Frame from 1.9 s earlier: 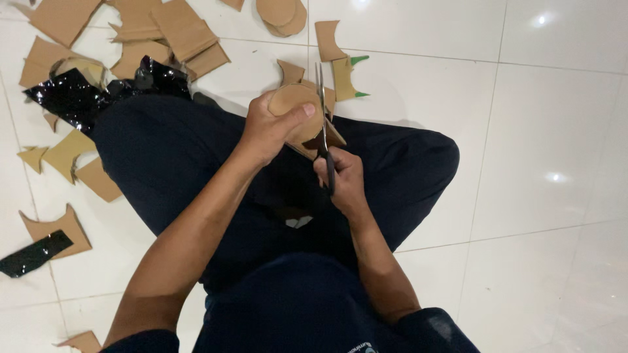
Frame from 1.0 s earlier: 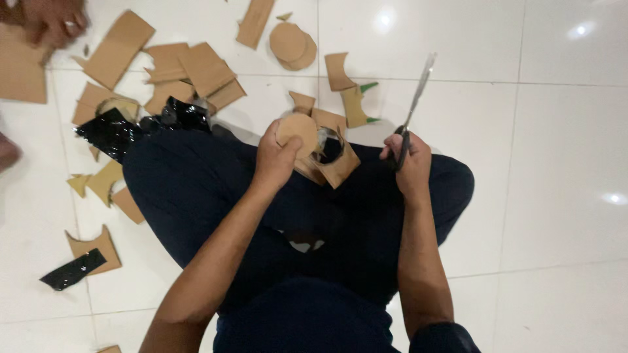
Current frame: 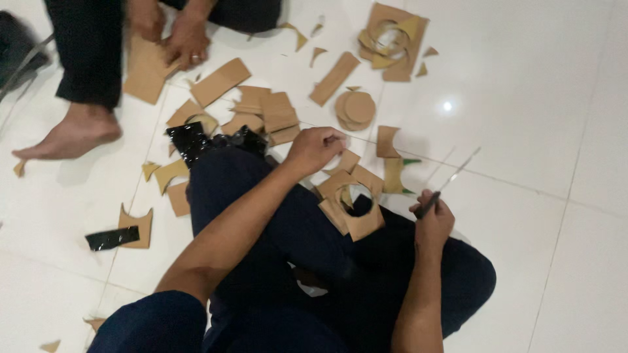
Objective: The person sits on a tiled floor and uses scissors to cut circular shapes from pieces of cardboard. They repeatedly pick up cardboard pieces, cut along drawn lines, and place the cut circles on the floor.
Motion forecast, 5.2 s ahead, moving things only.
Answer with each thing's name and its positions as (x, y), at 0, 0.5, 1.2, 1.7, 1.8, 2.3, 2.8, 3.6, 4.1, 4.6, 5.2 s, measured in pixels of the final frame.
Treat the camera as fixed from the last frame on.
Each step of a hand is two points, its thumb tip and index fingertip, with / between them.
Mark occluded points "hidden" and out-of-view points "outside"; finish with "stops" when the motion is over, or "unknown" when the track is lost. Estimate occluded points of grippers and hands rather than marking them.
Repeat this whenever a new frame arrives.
black-handled scissors: (440, 190) (414, 206) (410, 203) (401, 183) (418, 173) (431, 213) (478, 231) (449, 267) (379, 254) (443, 241) (621, 212)
creased cardboard sheet with drawn circle: (147, 69) (147, 69) (162, 23) (213, 127) (265, 147) (371, 192) (429, 230) (379, 193) (370, 182) (378, 226) (591, 169)
left hand: (343, 143)/(342, 137) (242, 79)/(249, 69) (194, 65)/(155, 41) (214, 138)/(221, 122) (257, 161)/(264, 147) (361, 195)/(359, 182) (390, 207)/(387, 205) (383, 199)/(385, 192) (368, 193)/(372, 197) (375, 249)/(378, 236) (369, 170)/(369, 123)
right hand: (427, 190)/(419, 194) (398, 215)/(407, 221) (395, 216)/(407, 215) (383, 186)/(382, 197) (399, 182)/(392, 193) (408, 221)/(403, 224) (446, 230)/(445, 229) (438, 284)/(414, 270) (357, 269)/(359, 271) (412, 243)/(413, 243) (596, 201)/(576, 199)

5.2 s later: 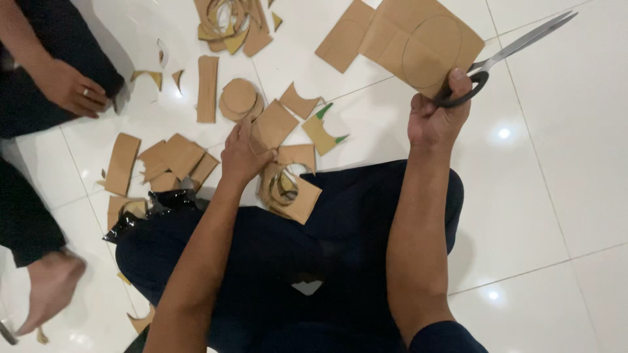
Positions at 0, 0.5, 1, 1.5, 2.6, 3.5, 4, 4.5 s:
black-handled scissors: (488, 64) (478, 75) (473, 76) (319, 131) (280, 207) (280, 208) (286, 205) (295, 200)
creased cardboard sheet with drawn circle: (422, 44) (425, 53) (416, 59) (260, 179) (237, 170) (241, 176) (254, 175) (258, 170)
cardboard rectangle with green-printed back: (274, 126) (290, 58) (351, 73) (416, 89) stops
left hand: (277, 151)/(247, 111) (285, 100)/(260, 63) (367, 107)/(354, 74) (285, 188)/(288, 181) (255, 177)/(258, 167) (267, 185)/(268, 173) (275, 188)/(278, 184) (270, 175)/(268, 163)
right hand: (458, 67)/(447, 74) (451, 79)/(440, 88) (445, 80)/(437, 87) (305, 160)/(309, 157) (268, 233)/(284, 239) (266, 239)/(279, 241) (275, 240)/(281, 237) (287, 231)/(289, 230)

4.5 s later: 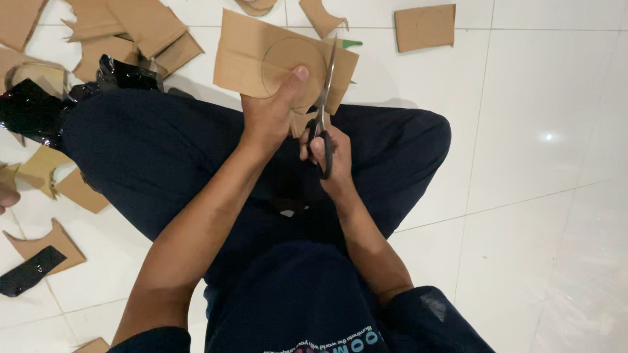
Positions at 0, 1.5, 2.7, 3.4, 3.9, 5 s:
black-handled scissors: (323, 108) (334, 116) (323, 115) (317, 116) (321, 110) (319, 119)
creased cardboard sheet with drawn circle: (285, 65) (289, 64) (293, 57) (289, 61) (292, 63) (300, 76)
left hand: (301, 73)/(294, 60) (310, 77)/(303, 56) (301, 74)/(303, 58) (305, 79)/(304, 72) (299, 79)/(297, 69) (304, 76)/(301, 61)
right hand: (316, 140)/(303, 142) (321, 139)/(323, 153) (307, 135)/(304, 137) (302, 141)/(299, 151) (307, 142)/(311, 158) (303, 144)/(314, 154)

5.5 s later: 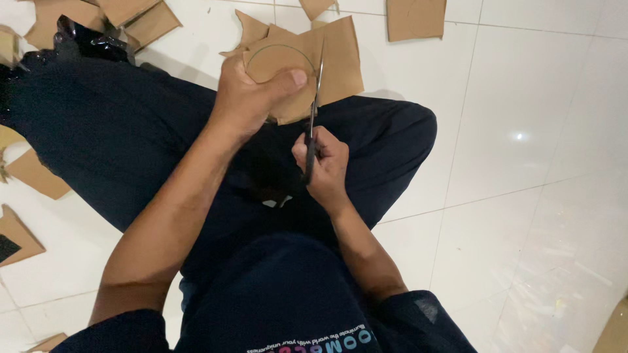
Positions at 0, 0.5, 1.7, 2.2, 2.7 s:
creased cardboard sheet with drawn circle: (297, 74) (294, 75) (294, 90) (291, 88) (297, 93)
left hand: (304, 76)/(299, 60) (298, 82)/(300, 77) (305, 85)/(303, 75) (305, 83)/(299, 72) (307, 94)/(302, 80)
right hand: (296, 144)/(300, 153) (299, 151)/(295, 149) (300, 152)/(299, 164) (324, 145)/(287, 155) (310, 158)/(298, 156)

